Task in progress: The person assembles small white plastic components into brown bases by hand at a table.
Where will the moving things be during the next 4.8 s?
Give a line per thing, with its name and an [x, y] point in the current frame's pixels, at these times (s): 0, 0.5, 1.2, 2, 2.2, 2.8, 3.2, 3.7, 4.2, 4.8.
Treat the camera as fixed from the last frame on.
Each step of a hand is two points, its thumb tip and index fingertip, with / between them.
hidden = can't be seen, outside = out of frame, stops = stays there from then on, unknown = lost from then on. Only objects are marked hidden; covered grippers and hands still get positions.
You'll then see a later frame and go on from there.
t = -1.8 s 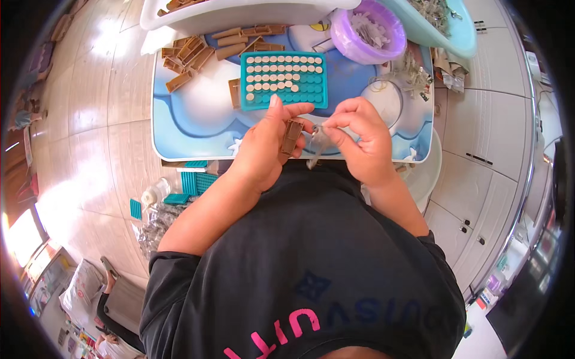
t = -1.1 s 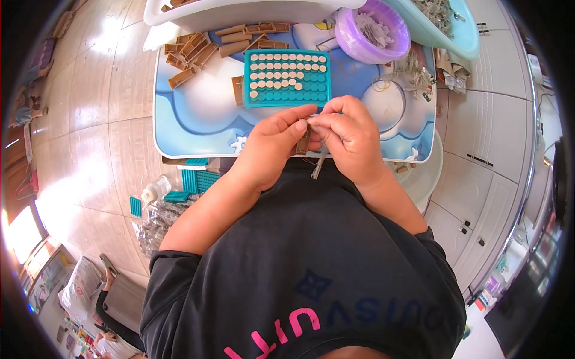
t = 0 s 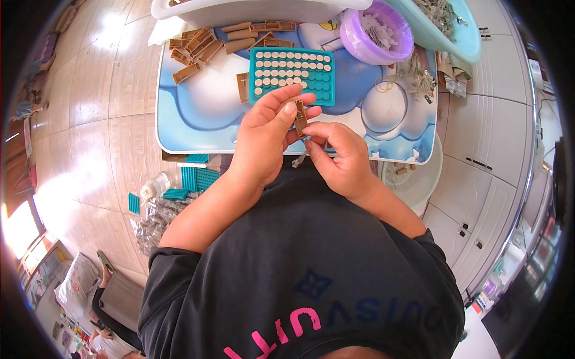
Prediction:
brown plastic shell half: [293, 121] [287, 124] [285, 119] [284, 117] [285, 117] [284, 120] [279, 125] [253, 133] [278, 136] [313, 141]
brown plastic shell half: [243, 88] [243, 88] [243, 88] [243, 88] [243, 88] [243, 88] [243, 88] [246, 91] [348, 102] [331, 130]
wire light string with circuit board: [301, 154] [288, 148] [288, 149] [289, 147] [289, 147] [289, 149] [285, 153] [265, 155] [283, 157] [322, 168]
button cell battery: hidden hidden hidden hidden [298, 81] [284, 104] hidden hidden hidden hidden
right hand: [311, 143]/[311, 131] [310, 125]/[311, 117] [291, 112]/[296, 108] [296, 106]/[298, 101] [302, 87]/[304, 81] [291, 109]/[297, 104] [283, 110]/[287, 106] [249, 79]/[245, 72] [349, 91]/[349, 83] [330, 152]/[333, 108]

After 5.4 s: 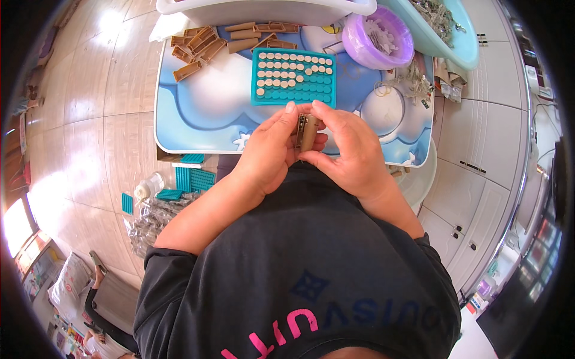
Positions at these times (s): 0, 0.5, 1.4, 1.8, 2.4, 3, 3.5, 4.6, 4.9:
brown plastic shell half: [300, 132] [307, 128] [323, 130] [312, 135] [310, 138] [309, 132] [311, 135] [316, 123] [312, 125]
brown plastic shell half: [309, 134] [313, 124] [327, 127] [316, 133] [313, 137] [311, 132] [313, 134] [318, 122] [314, 124]
small clear plastic tab: hidden hidden hidden hidden [397, 40] [320, 124] [320, 127] hidden hidden
left hand: [291, 104]/[318, 109] [316, 125]/[321, 106] [315, 125]/[324, 121] [314, 122]/[325, 117] [310, 117]/[323, 117] [303, 111]/[321, 114] [305, 112]/[322, 115] [301, 108]/[313, 112] [299, 108]/[306, 110]
right hand: [307, 155]/[318, 104] [309, 148]/[317, 103] [333, 127]/[330, 116] [389, 45]/[392, 42] [400, 41]/[399, 39] [327, 128]/[329, 122] [325, 128]/[330, 123] [319, 135]/[330, 122] [321, 135]/[327, 125]

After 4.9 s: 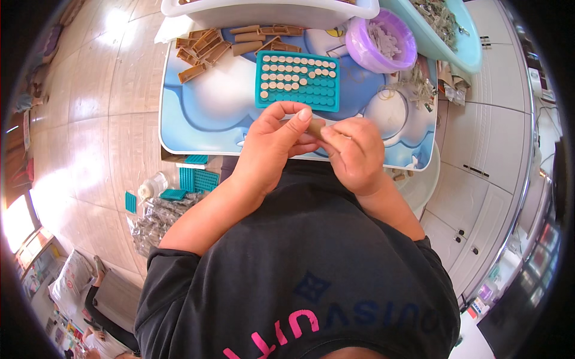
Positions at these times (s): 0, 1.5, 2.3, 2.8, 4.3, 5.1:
brown plastic shell half: [315, 128] [396, 121] hidden hidden hidden hidden
brown plastic shell half: [317, 127] [396, 119] hidden hidden hidden hidden
brown plastic shell half: hidden hidden [224, 58] [228, 56] [290, 130] [340, 147]
brown plastic shell half: [247, 48] [247, 48] [228, 69] [233, 65] [236, 84] [236, 84]
left hand: [302, 111]/[309, 113] [329, 59]/[324, 41] [280, 89]/[253, 59] [225, 67]/[224, 55] [285, 130]/[289, 121] [336, 133]/[346, 137]
right hand: [324, 139]/[329, 128] [393, 130]/[400, 109] [424, 170]/[431, 173] [429, 130]/[439, 122] [389, 96]/[390, 87] [426, 126]/[428, 113]

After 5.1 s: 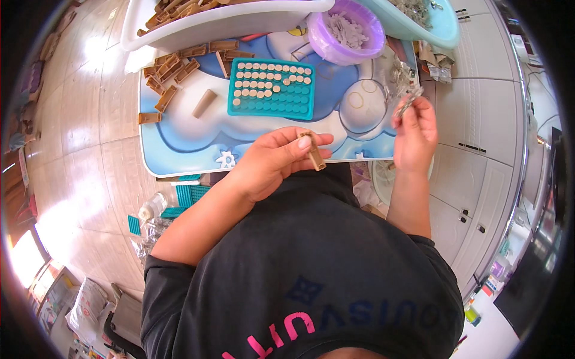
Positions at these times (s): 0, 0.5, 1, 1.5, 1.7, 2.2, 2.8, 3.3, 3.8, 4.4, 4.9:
brown plastic shell half: [313, 151] [326, 148] [332, 153] [315, 147] [312, 152] [278, 134] [284, 147] [283, 146] [279, 143] [264, 126] [263, 126]
wire light string with circuit board: [409, 101] [341, 160] [344, 173] [327, 135] [324, 134] [329, 129] [274, 171] [274, 175] [273, 166] [288, 167] [279, 166]
left hand: [307, 137]/[320, 138] [319, 132]/[333, 139] [325, 134]/[337, 140] [319, 158]/[321, 141] [314, 160]/[317, 143] [278, 140]/[287, 123] [274, 132]/[295, 120] [277, 130]/[292, 120] [272, 128]/[286, 121] [255, 117]/[262, 107] [255, 118]/[264, 111]
right hand: [406, 112]/[407, 98] [355, 130]/[356, 117] [349, 127]/[346, 119] [340, 135]/[340, 125] [335, 135]/[339, 129] [336, 121]/[342, 119] [293, 129]/[299, 126] [293, 130]/[298, 128] [289, 135]/[291, 128] [283, 148]/[292, 136] [277, 152]/[273, 142]

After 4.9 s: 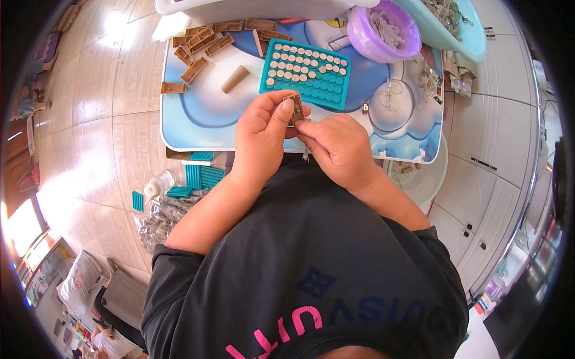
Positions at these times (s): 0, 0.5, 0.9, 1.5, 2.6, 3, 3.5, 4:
brown plastic shell half: [296, 109] [292, 118] [299, 123] [275, 113] [295, 117] stops
wire light string with circuit board: [305, 153] [306, 148] [309, 156] [291, 137] [291, 152] stops
left hand: [287, 101]/[296, 95] [284, 104]/[295, 99] [294, 111]/[305, 109] [267, 102]/[276, 94] [285, 100]/[299, 96] stops
right hand: [304, 138]/[303, 127] [313, 104]/[313, 96] [322, 78]/[321, 71] [322, 82]/[326, 78] [303, 111]/[308, 104] [318, 87]/[316, 78] [303, 107]/[309, 103] [303, 109]/[308, 104]

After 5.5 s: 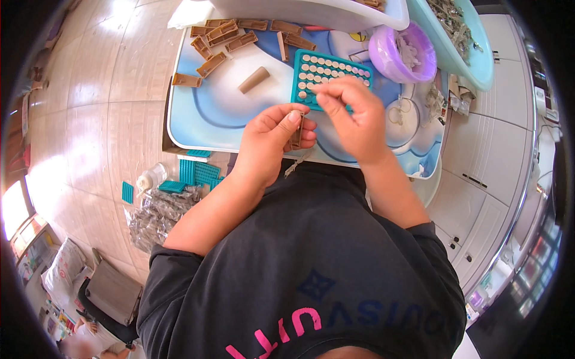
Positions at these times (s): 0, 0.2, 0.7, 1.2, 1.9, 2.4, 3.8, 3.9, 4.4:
teal battery tray: [331, 81] [317, 84] [333, 85] stops
brown plastic shell half: [296, 132] [289, 134] [291, 137] [283, 123] [310, 120] [310, 122] [312, 135] stops
wire light string with circuit board: [296, 162] [289, 164] [294, 163] [285, 163] [309, 154] [307, 148] [306, 170] [307, 170] [302, 171]
brown plastic shell half: [187, 81] [187, 81] [178, 82] [248, 59] [334, 173] [329, 169] [335, 137] [339, 135] [321, 135]
left hand: [295, 112]/[306, 110] [287, 110]/[300, 114] [289, 111]/[299, 113] [279, 102]/[292, 104] [308, 100]/[314, 97] [304, 98]/[309, 97] [316, 110]/[320, 114] [316, 109]/[323, 112] [299, 95]/[330, 112]
right hand: [317, 99]/[320, 95] [298, 67]/[300, 55] [190, 83]/[188, 76] [254, 75]/[243, 51] [312, 148]/[308, 148] [310, 143]/[308, 148] [332, 156]/[342, 116] [332, 155]/[347, 115] [317, 155]/[330, 114]

